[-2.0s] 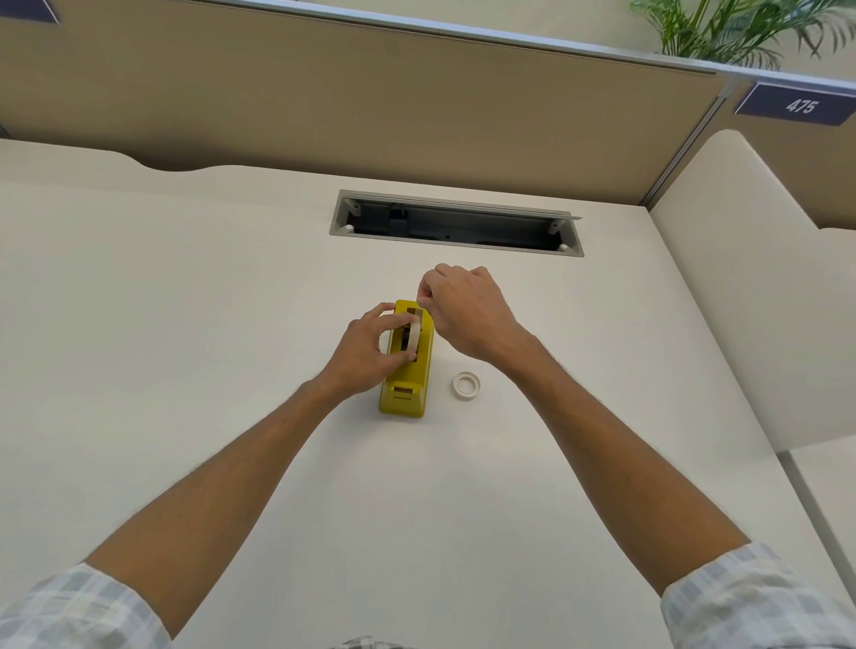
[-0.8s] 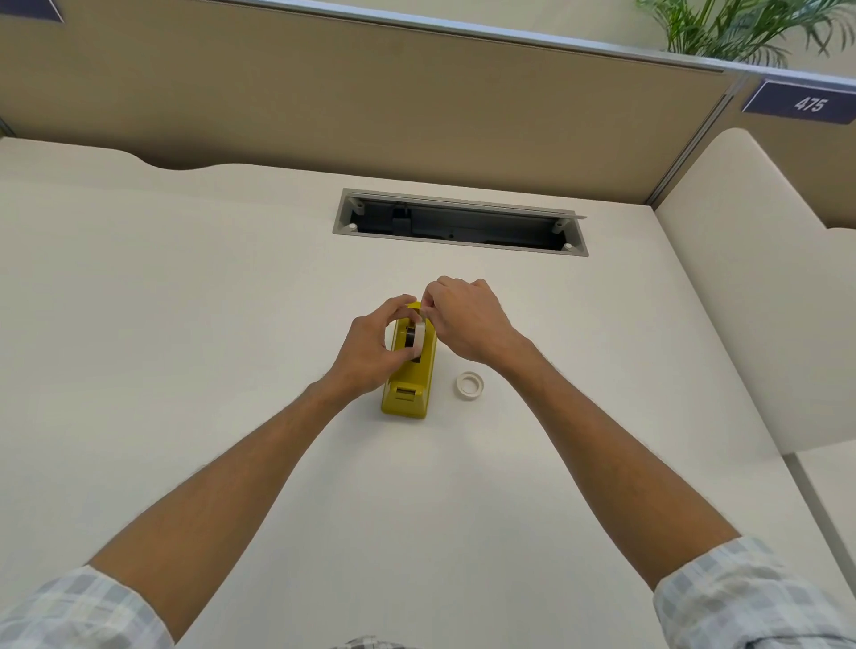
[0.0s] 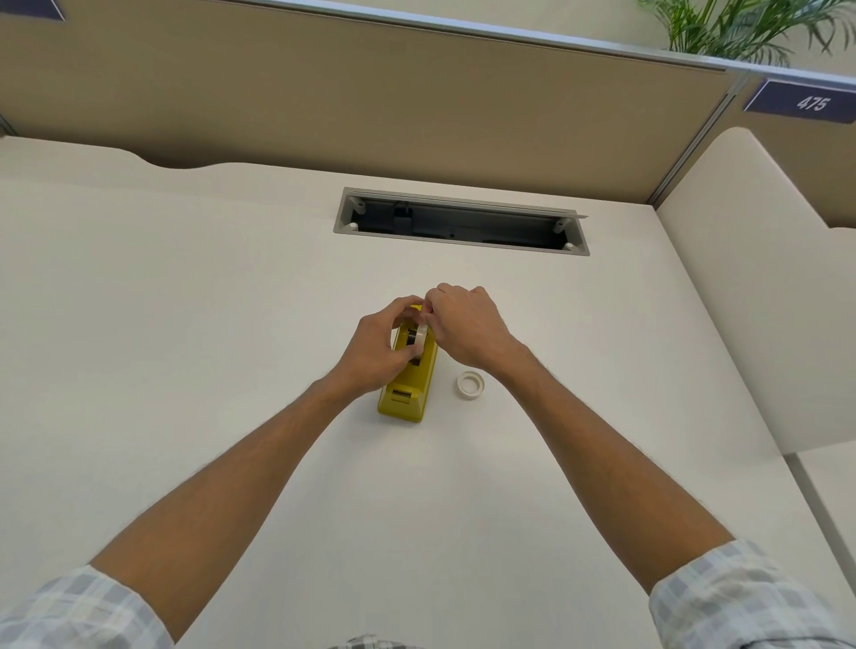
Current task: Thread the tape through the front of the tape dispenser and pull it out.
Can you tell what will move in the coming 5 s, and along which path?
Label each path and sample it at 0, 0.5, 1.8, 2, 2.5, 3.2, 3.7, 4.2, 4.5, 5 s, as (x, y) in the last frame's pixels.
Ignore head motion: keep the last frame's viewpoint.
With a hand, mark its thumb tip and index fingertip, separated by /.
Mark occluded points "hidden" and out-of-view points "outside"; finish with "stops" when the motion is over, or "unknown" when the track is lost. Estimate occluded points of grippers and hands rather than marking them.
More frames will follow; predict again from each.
left hand: (422, 350)/(426, 301) (422, 350)/(423, 296) (425, 345)/(414, 295) (427, 345)/(416, 296) (422, 348)/(413, 300) (424, 346)/(412, 302) (423, 353)/(411, 304) (414, 357)/(411, 309) (421, 351)/(412, 310) (426, 346)/(433, 325)
right hand: (427, 309)/(429, 310) (427, 312)/(428, 313) (427, 319)/(421, 321) (426, 326)/(419, 325) (421, 358)/(432, 315) (424, 346)/(422, 316) (418, 347)/(417, 315) (420, 341)/(419, 312) (422, 334)/(422, 305) (418, 336)/(433, 321)

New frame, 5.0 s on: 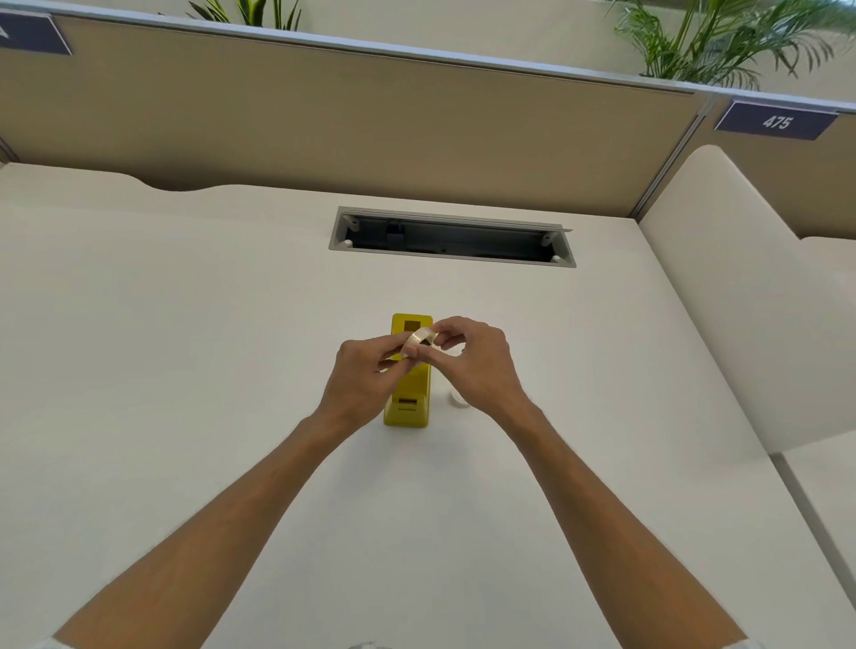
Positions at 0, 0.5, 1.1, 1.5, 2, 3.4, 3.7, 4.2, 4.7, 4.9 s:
left hand: (419, 354)/(426, 334) (418, 366)/(423, 337) (428, 361)/(420, 316) (416, 351)/(424, 310) (419, 356)/(415, 314) (405, 358)/(416, 329) (400, 362)/(413, 329) (407, 358)/(413, 328) (414, 359)/(414, 324) (412, 363)/(412, 330)
right hand: (411, 344)/(426, 330) (426, 361)/(424, 346) (415, 346)/(421, 339) (414, 332)/(423, 337) (411, 330)/(421, 337) (407, 337)/(418, 352) (406, 340)/(420, 340) (409, 342)/(417, 332) (412, 357)/(417, 347) (417, 358)/(415, 344)

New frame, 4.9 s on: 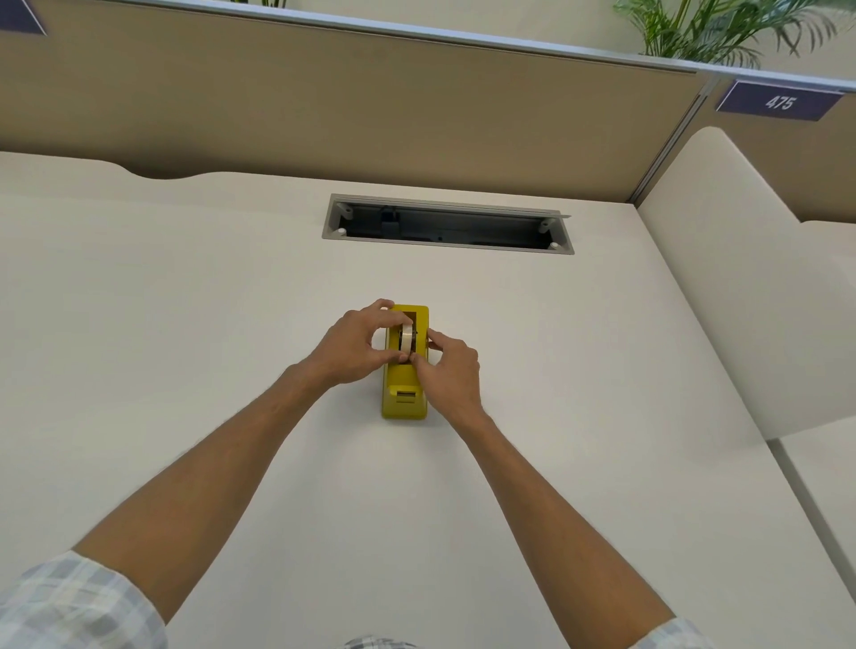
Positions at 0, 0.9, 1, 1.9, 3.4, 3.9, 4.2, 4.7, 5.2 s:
left hand: (409, 355)/(409, 320) (411, 354)/(413, 322) (412, 353)/(412, 323) (396, 366)/(397, 307) (400, 364)/(393, 309) (396, 365)/(381, 318) (387, 370)/(378, 353) (399, 405)/(389, 387) (405, 406)/(391, 387)
right hand: (413, 350)/(411, 335) (408, 336)/(406, 328) (409, 336)/(406, 334) (415, 342)/(417, 347) (413, 407)/(415, 406) (411, 411)/(414, 409) (410, 408)/(415, 407) (407, 415)/(413, 410) (417, 402)/(428, 377)

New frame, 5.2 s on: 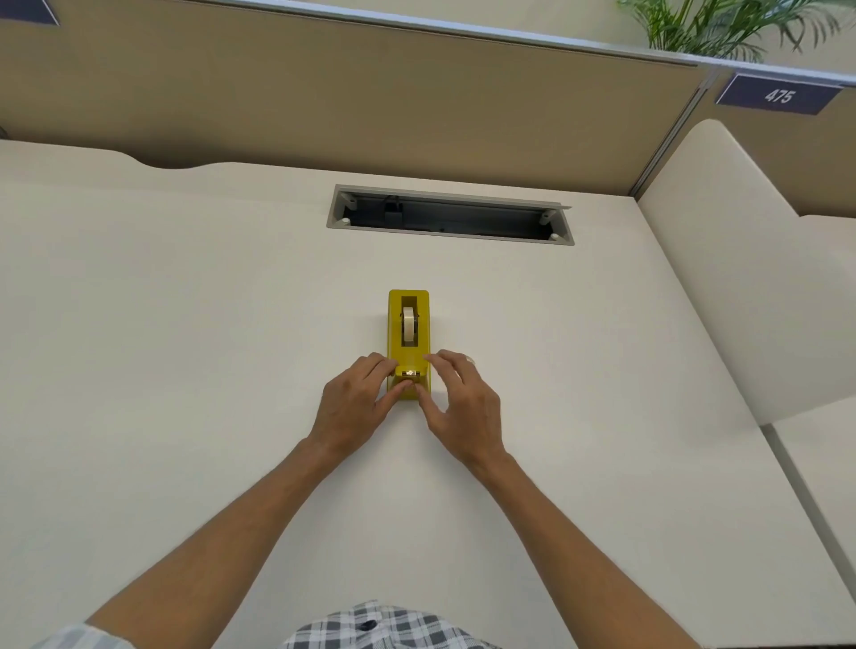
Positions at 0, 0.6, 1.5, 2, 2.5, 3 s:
right hand: (419, 383)/(430, 359) (415, 387)/(421, 366) (415, 386)/(421, 366) (414, 381)/(418, 365) (412, 378)/(416, 365) (410, 382)/(412, 362)

